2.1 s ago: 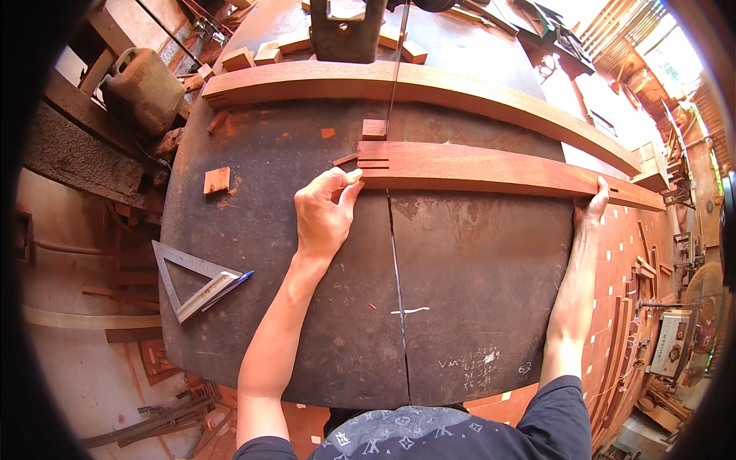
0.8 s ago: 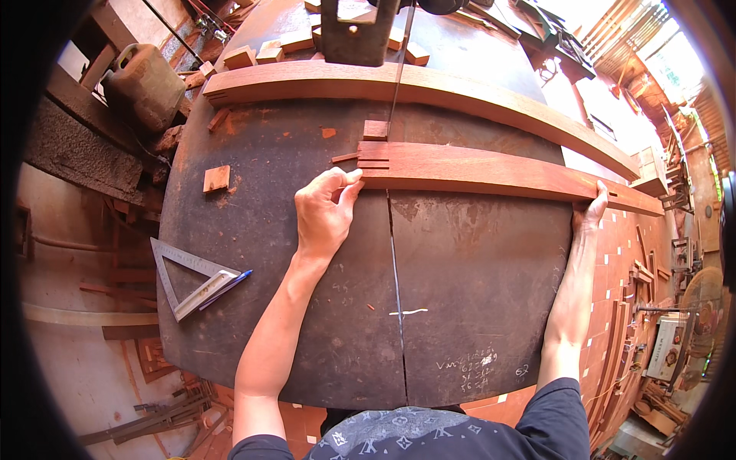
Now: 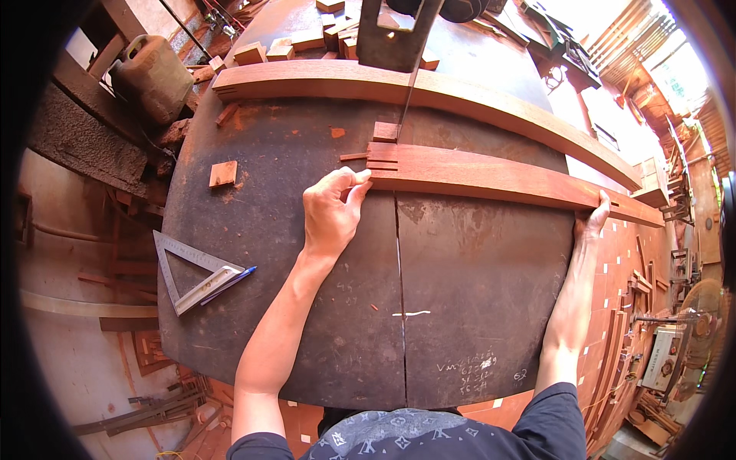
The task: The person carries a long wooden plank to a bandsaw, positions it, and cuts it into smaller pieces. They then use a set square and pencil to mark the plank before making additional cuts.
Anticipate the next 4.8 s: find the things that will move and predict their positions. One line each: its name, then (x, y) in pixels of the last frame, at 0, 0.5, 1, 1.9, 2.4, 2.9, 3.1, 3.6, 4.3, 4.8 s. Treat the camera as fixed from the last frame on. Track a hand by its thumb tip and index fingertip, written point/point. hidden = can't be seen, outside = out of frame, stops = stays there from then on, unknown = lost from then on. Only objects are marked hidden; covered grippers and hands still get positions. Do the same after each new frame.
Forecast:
left hand: (364, 181)/(356, 187) (366, 180)/(360, 181) (367, 179)/(361, 181) (365, 178)/(356, 184) (363, 180)/(355, 185) (363, 179)/(354, 184) (365, 177)/(357, 180) (365, 175)/(356, 179) (365, 171)/(356, 177) (366, 169)/(359, 169)

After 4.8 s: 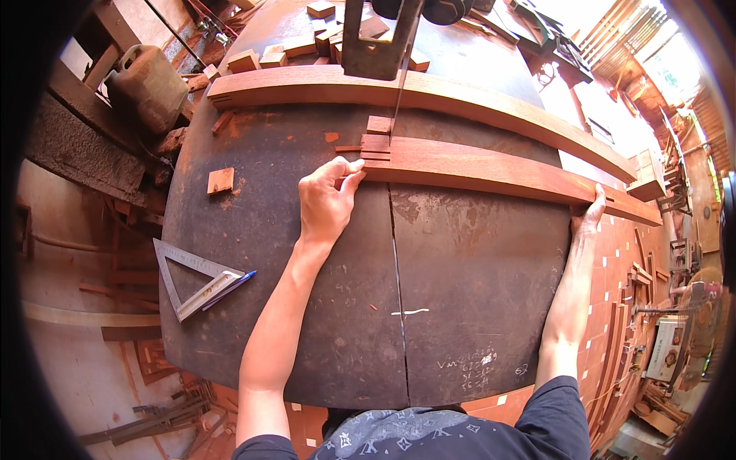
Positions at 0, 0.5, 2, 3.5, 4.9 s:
long reddish wooden plank with notched end: (497, 171) (497, 170) (496, 172) (510, 183) (528, 204)
left hand: (361, 171)/(354, 171) (361, 169)/(352, 171) (360, 170)/(352, 174) (379, 189)/(359, 197) (503, 233)/(490, 196)
right hand: (600, 183)/(591, 181) (599, 181)/(590, 178) (599, 184)/(590, 179) (602, 190)/(590, 182) (621, 211)/(605, 196)

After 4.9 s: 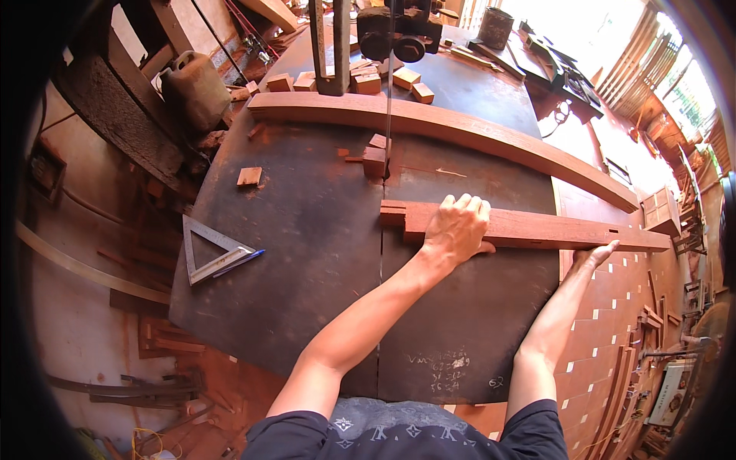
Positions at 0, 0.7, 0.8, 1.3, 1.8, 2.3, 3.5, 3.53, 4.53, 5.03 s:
long reddish wooden plank with notched end: (523, 229) (524, 212) (524, 210) (524, 206) (523, 205) (523, 205) (525, 207) (525, 207) (531, 224) (543, 225)
left hand: (491, 249)/(479, 213) (493, 223)/(479, 190) (493, 221)/(479, 188) (493, 216)/(479, 185) (493, 215)/(479, 184) (493, 215)/(479, 185) (492, 214)/(477, 183) (492, 214)/(477, 183) (490, 236)/(479, 201) (498, 243)/(488, 203)
right hand: (621, 240)/(607, 227) (602, 218)/(594, 212) (602, 216)/(594, 210) (602, 215)/(596, 210) (602, 214)/(597, 210) (602, 215)/(596, 209) (601, 218)/(595, 213) (601, 218)/(595, 213) (601, 221)/(589, 216) (581, 223)/(568, 218)

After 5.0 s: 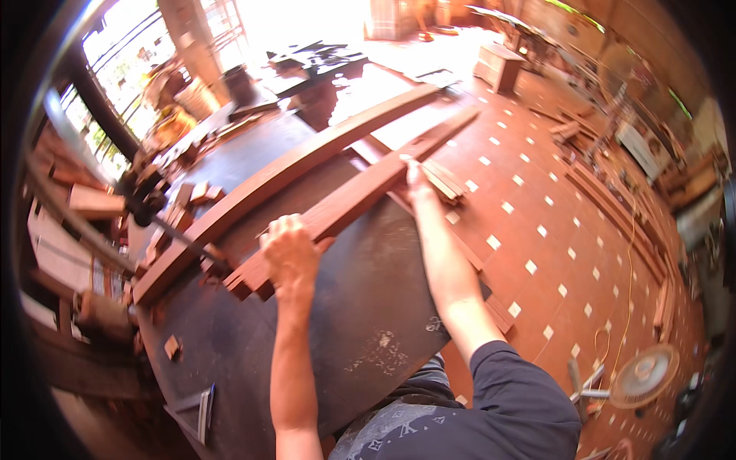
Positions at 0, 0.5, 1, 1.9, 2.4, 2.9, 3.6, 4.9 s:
long reddish wooden plank with notched end: (362, 192) (362, 193) (422, 245) (455, 229) (481, 229) (503, 201) (496, 165) (412, 152)
left hand: (330, 242)/(295, 228) (333, 231)/(308, 201) (478, 281)/(427, 251) (502, 272)/(486, 278) (521, 278)/(514, 295) (511, 220)/(505, 238) (522, 180)/(510, 196) (472, 233)/(462, 245)
right hand: (399, 154)/(391, 162) (399, 160)/(389, 169) (425, 195)/(423, 205) (497, 239)/(476, 257) (529, 282)/(525, 288) (574, 252)/(579, 252) (594, 205)/(589, 195) (476, 193)/(474, 190)

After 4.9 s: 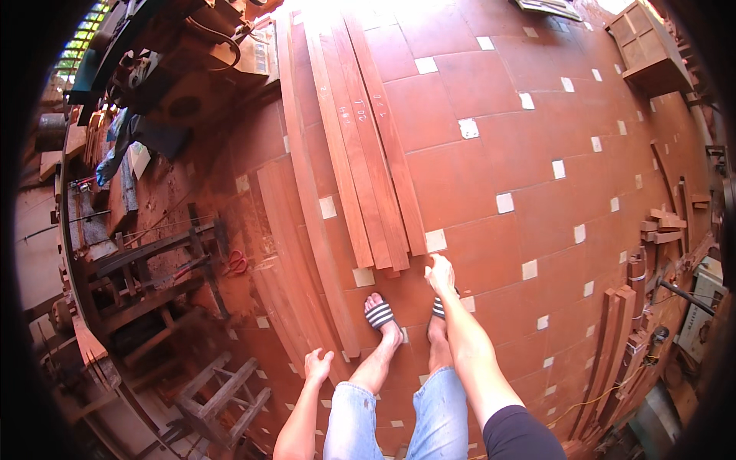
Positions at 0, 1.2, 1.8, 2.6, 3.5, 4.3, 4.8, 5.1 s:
long reddish wooden plank with slotted end: (92, 347) (92, 347) (78, 346) (152, 448) outside (176, 449) (148, 416) (137, 402)
left hand: (335, 351)/(322, 347) (283, 377)/(293, 370) (350, 422)/(357, 407) outside outside outside (146, 411)/(138, 407) (132, 393)/(128, 391)
right hand: (429, 266)/(435, 255) (201, 271)/(225, 256) (139, 340)/(122, 302) outside (203, 443)/(211, 425) (165, 399)/(179, 394) (165, 385)/(196, 404) (166, 384)/(201, 404)

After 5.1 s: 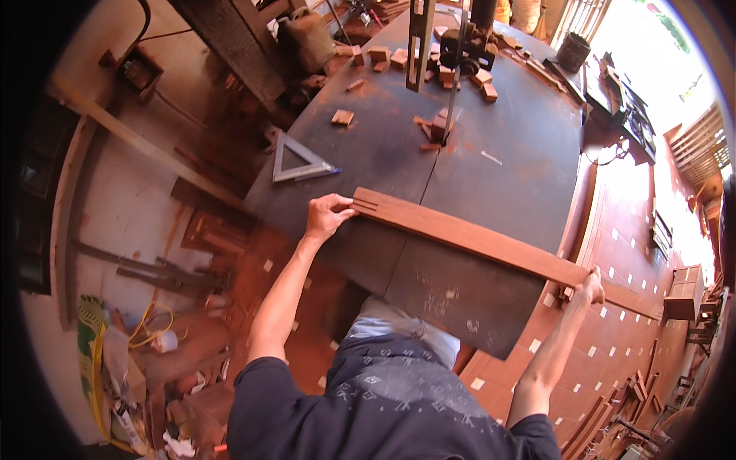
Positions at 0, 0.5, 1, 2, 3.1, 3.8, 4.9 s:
long reddish wooden plank with slotted end: (500, 247) (481, 233) (480, 230) (489, 237) (412, 232) stops
metal triangular set square: (297, 161) (297, 161) (297, 161) (297, 161) (297, 161) (308, 159) (331, 203)
blue ballpoint pen: (319, 175) (319, 175) (319, 175) (319, 175) (319, 175) (338, 180) (370, 255)
left hand: (354, 213)/(348, 203) (361, 199)/(359, 194) (366, 194)/(363, 192) (364, 200)/(360, 195) (295, 178)/(293, 164) (311, 181)/(314, 166) (353, 234)/(355, 224)
right hand: (592, 266)/(594, 290) (600, 280)/(589, 287) (597, 296)/(591, 295) (605, 279)/(599, 274) (349, 176)/(347, 168) (365, 173)/(363, 173) (367, 242)/(367, 228)

